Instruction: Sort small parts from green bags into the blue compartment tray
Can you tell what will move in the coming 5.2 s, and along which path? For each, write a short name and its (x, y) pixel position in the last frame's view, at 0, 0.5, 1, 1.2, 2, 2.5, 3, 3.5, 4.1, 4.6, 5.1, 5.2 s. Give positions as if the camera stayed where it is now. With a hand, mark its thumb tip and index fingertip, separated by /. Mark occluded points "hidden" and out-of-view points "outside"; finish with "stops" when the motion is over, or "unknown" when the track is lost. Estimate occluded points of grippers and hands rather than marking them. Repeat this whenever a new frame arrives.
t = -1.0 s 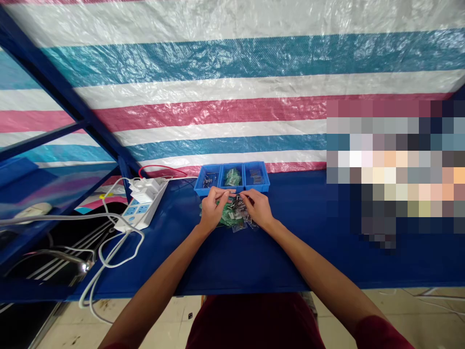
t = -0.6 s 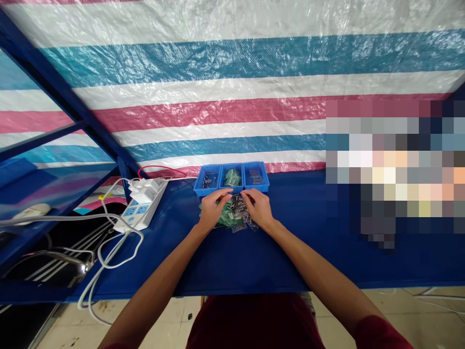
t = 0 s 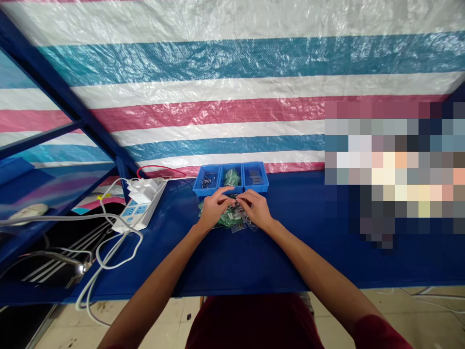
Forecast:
small metal part: (235, 199) (234, 196) (206, 179) hidden hidden hidden hidden hidden hidden hidden hidden hidden
left hand: (234, 199)/(234, 189) (230, 196)/(232, 194) (207, 184)/(207, 179) (217, 189)/(216, 184) (215, 192)/(218, 188) (217, 190)/(218, 186) (226, 235)/(227, 203) (225, 223)/(226, 201) (227, 218)/(226, 197) (225, 217)/(224, 196) (225, 197)/(230, 192) (228, 189)/(233, 187)
right hand: (238, 200)/(235, 200) (240, 196)/(238, 198) (244, 194)/(240, 197) (248, 192)/(245, 188) (238, 202)/(238, 192) (239, 200)/(238, 189) (241, 235)/(237, 203) unknown

